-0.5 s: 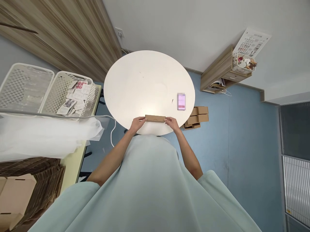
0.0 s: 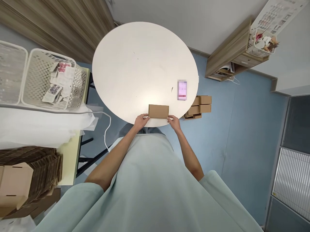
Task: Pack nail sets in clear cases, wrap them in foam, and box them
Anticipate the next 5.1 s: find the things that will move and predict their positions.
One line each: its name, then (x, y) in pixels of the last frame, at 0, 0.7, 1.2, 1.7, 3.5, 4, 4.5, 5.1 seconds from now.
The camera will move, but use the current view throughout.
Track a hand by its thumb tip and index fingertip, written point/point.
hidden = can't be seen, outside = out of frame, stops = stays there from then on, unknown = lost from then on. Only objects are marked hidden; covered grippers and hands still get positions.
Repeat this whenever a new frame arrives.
small brown cardboard box: (158, 111) (161, 117) (186, 129) (202, 125) (197, 109) stops
left hand: (149, 117)/(148, 115) (153, 121)/(151, 121) (178, 130)/(175, 129) (194, 129)/(190, 127) (191, 116)/(189, 113) (206, 110)/(204, 108) (205, 116)/(200, 112) (154, 139)/(152, 130)
right hand: (167, 117)/(167, 116) (170, 121)/(172, 120) (195, 135)/(195, 132) (209, 128)/(208, 128) (199, 114)/(197, 114) (212, 111)/(211, 111) (208, 109)/(207, 110) (165, 131)/(167, 127)

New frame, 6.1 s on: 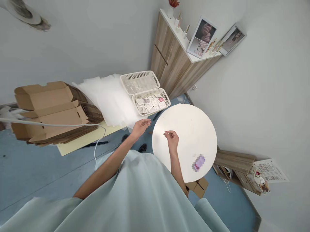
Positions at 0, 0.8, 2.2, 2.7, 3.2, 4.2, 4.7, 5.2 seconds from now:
card of press-on nails: hidden hidden (181, 140) (188, 146) (188, 142) (182, 140) stops
left hand: (151, 123)/(151, 121) (146, 106)/(148, 103) (185, 139)/(185, 132) (191, 145)/(186, 143) (185, 141)/(182, 138) (181, 141)/(182, 140) (180, 137)/(179, 134) (181, 133)/(184, 140)
right hand: (166, 132)/(166, 133) (160, 132)/(161, 136) (186, 147)/(182, 147) (192, 151)/(189, 150) (194, 144)/(192, 143) (189, 140)/(187, 138) (191, 139)/(188, 142) (192, 141)/(188, 142)

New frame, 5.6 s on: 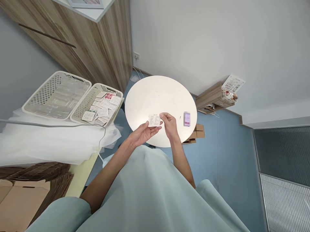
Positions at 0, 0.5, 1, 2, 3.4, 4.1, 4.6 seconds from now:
card of press-on nails: (155, 121) (153, 116) (156, 118) (157, 119) (159, 121) (158, 120) (162, 120)
left hand: (149, 119)/(158, 119) (154, 121)/(150, 115) (152, 119)/(150, 116) (154, 113)/(153, 112) (156, 117)/(153, 127) (156, 119)/(153, 122) (160, 120)/(158, 123)
right hand: (160, 114)/(159, 116) (156, 114)/(156, 117) (163, 113)/(162, 116) (161, 125)/(160, 125) (166, 121)/(164, 122) (162, 120)/(163, 113) (156, 125)/(162, 108)

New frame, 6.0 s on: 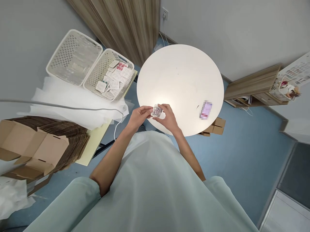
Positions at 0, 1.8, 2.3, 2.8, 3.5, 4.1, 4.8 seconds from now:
card of press-on nails: (157, 111) (149, 110) (149, 110) (149, 110) (149, 110) hidden hidden
clear hinged plastic case: hidden hidden hidden hidden (124, 93) (170, 111) (168, 118)
left hand: (155, 109)/(154, 109) (74, 69)/(74, 66) (85, 64)/(79, 61) unknown
right hand: (153, 117)/(155, 104) (106, 83)/(106, 85) (114, 88)/(114, 90) (121, 94)/(121, 95) (124, 99)/(135, 96) (167, 119)/(174, 117) (164, 129)/(169, 111)

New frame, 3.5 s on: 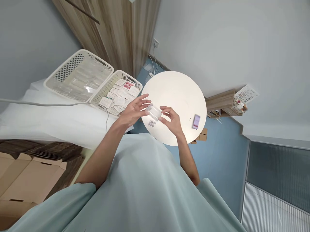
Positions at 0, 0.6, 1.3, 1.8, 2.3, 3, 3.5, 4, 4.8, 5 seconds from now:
card of press-on nails: (152, 124) hidden hidden hidden hidden hidden hidden (152, 123) (181, 118) (183, 119)
clear hinged plastic case: (155, 112) (182, 124) (181, 130) (177, 131) (172, 132) (170, 126) (156, 120) (143, 120) (166, 119) (173, 120)
left hand: (150, 113)/(149, 95) (185, 127)/(178, 115) (183, 129)/(180, 122) (182, 138)/(177, 124) (176, 138)/(173, 125) (167, 128)/(166, 118) (156, 123)/(153, 114) (142, 125)/(138, 116) (164, 124)/(164, 116) (171, 125)/(171, 116)
right hand: (157, 117)/(161, 114) (183, 130)/(184, 128) (180, 139)/(181, 124) (175, 141)/(176, 127) (172, 140)/(172, 128) (175, 122)/(172, 123) (166, 113)/(162, 116) (152, 126)/(154, 122) (182, 119)/(183, 118) (184, 120)/(185, 118)

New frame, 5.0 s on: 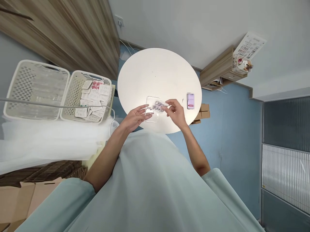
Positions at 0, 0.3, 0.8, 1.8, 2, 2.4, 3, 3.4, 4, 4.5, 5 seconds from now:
card of press-on nails: (159, 106) (156, 114) (157, 115) (155, 117) (154, 118) (151, 116) (151, 115) (150, 115) (143, 116) (139, 117) (136, 118)
clear hinged plastic case: (152, 110) (157, 109) (158, 109) (155, 111) (153, 111) (150, 114) (150, 114) (150, 114) (142, 116) (139, 117) (136, 118)
left hand: (150, 117)/(150, 106) (153, 119)/(154, 105) (154, 118)/(154, 105) (151, 119)/(152, 106) (150, 119)/(150, 107) (143, 108)/(146, 106) (146, 112)/(146, 105) (145, 113)/(144, 110) (141, 120)/(138, 118) (138, 119)/(135, 119) (138, 123)/(137, 120)
right hand: (163, 106)/(166, 103) (159, 112)/(159, 109) (159, 113)/(158, 109) (161, 96)/(161, 103) (159, 95)/(159, 100) (158, 112)/(157, 110) (155, 121)/(158, 119) (153, 118)/(156, 123) (145, 119)/(148, 124) (143, 119)/(143, 122) (144, 121)/(144, 121)

